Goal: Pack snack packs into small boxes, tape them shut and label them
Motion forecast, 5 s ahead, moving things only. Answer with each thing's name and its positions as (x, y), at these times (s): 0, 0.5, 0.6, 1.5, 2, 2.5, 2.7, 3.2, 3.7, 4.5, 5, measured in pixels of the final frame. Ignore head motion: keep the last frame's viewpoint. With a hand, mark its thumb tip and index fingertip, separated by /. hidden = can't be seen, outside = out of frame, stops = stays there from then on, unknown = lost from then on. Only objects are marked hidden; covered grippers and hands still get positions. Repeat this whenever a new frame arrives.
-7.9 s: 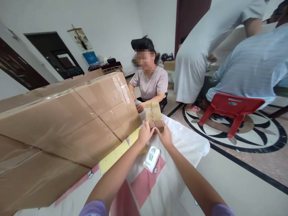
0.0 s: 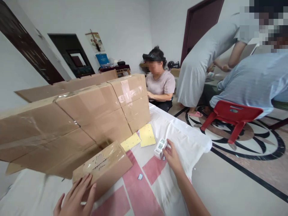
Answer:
small cardboard box: (103, 171) (98, 171) (98, 171) (98, 171) (98, 171) (98, 171) (98, 171) (98, 171) (98, 171) (97, 168) (99, 167)
strip of clear tape: hidden hidden hidden hidden hidden hidden hidden (152, 158) (135, 172) (95, 163) (94, 162)
left hand: (87, 190)/(88, 177) (157, 148)/(157, 147) (157, 147)/(158, 147) (159, 145)/(157, 145) (156, 150)/(152, 152) (156, 151)/(152, 148) (155, 152)/(153, 149) (150, 156)/(147, 149) (134, 174)/(133, 162) (100, 177)/(95, 166) (99, 177)/(99, 162)

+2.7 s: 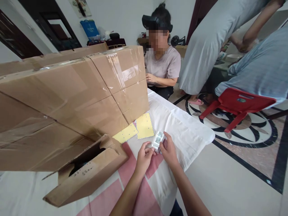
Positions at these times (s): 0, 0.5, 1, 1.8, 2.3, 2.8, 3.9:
small cardboard box: (86, 172) (86, 172) (86, 172) (86, 168) (89, 165) (89, 167) (91, 169)
strip of clear tape: hidden (150, 153) (130, 172) (83, 162) (83, 160) stops
left hand: (154, 147)/(152, 142) (148, 151)/(145, 142) (130, 174)/(128, 159) (91, 177)/(85, 164) (90, 177)/(89, 161) (92, 177)/(95, 162) (92, 177)/(97, 163)
right hand: (162, 142)/(163, 132) (164, 143)/(166, 135) (132, 173)/(131, 178) (86, 160)/(88, 161) (93, 154)/(96, 156) (92, 157)/(96, 157) (94, 157)/(96, 152)

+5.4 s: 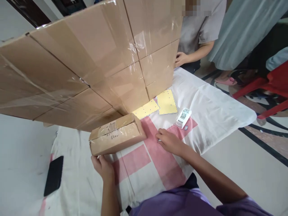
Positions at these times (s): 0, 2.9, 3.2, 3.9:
small cardboard box: (117, 136) hidden (105, 146) (112, 137)
small blue-white label sticker: (159, 140) hidden hidden (137, 135)
strip of clear tape: (111, 130) hidden (108, 137) (108, 135)
right hand: (162, 141)/(158, 143) (136, 135)/(139, 137) stops

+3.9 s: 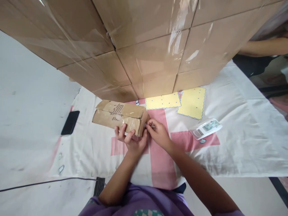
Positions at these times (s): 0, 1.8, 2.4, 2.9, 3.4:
small cardboard box: (121, 118) (130, 125) outside (284, 59) (250, 66)
small blue-white label sticker: (146, 125) hidden hidden (278, 82) (251, 79)
right hand: (146, 125)/(147, 128) (144, 141)/(153, 118) (254, 114)/(265, 113) (253, 110)/(266, 109) (233, 106)/(232, 106)

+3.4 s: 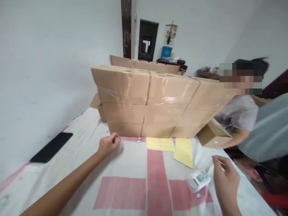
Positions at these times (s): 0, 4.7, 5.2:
black and white snack pack: hidden (140, 181) (151, 188)
right hand: (212, 157)/(211, 157) (139, 185)/(134, 173) (199, 190)/(204, 172)

